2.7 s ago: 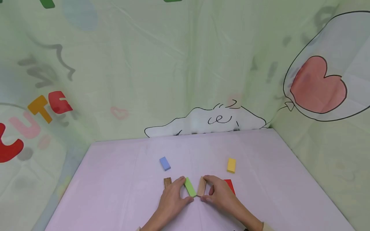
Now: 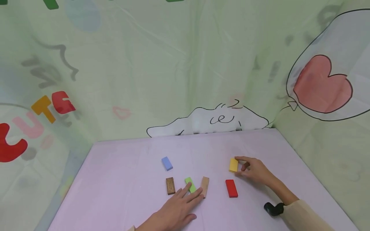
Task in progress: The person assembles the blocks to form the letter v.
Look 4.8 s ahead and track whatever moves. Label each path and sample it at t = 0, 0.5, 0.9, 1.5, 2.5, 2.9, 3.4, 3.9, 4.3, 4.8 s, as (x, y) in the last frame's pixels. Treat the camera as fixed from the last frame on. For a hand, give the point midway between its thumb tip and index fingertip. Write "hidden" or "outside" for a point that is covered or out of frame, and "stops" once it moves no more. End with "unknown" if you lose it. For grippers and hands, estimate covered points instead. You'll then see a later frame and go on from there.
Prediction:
yellow block: (234, 165) (234, 165) (234, 165) (234, 164) (226, 164) (222, 164) (215, 167) (211, 167) stops
right hand: (244, 167) (244, 167) (244, 167) (244, 166) (236, 165) (231, 166) (225, 168) (221, 169) stops

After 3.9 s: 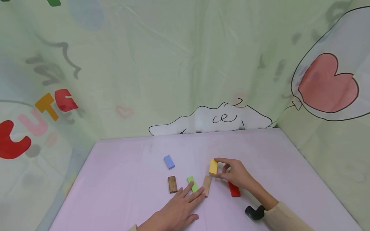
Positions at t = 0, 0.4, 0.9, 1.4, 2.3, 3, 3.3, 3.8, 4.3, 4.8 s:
right hand: (224, 168) (223, 169) (221, 170) (220, 170) (219, 172) (231, 174) (239, 181) (240, 186) (241, 189) (243, 190)

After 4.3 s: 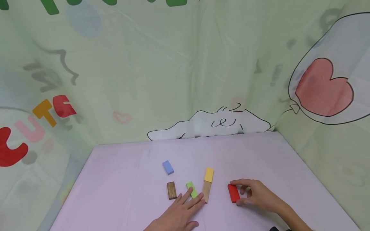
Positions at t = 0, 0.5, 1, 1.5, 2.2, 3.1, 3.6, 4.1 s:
red block: (234, 193) (235, 193) (234, 190) (232, 183) (228, 175) (225, 169) (222, 165) (219, 164)
right hand: (241, 194) (243, 195) (243, 192) (241, 185) (237, 177) (234, 170) (232, 167) (229, 166)

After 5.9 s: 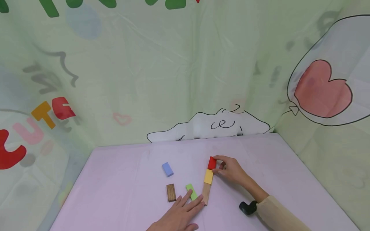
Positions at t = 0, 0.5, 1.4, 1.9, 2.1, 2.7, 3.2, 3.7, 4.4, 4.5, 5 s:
right hand: (222, 165) (221, 166) (221, 166) (221, 165) (220, 166) (217, 183) (215, 186) stops

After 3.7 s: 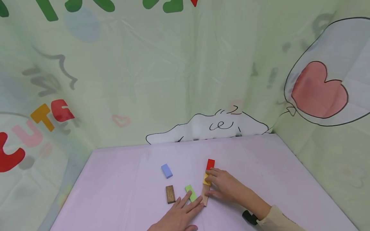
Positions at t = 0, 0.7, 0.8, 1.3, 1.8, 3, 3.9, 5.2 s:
dark brown wooden block: (171, 194) (171, 194) (171, 194) (171, 194) (171, 194) (171, 195) (169, 194) (174, 181)

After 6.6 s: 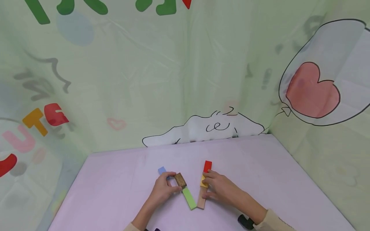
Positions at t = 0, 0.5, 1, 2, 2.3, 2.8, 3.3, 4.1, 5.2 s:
left hand: (187, 181) (188, 183) (188, 183) (180, 177) (175, 175) (170, 173) (171, 174) (172, 173) (175, 171)

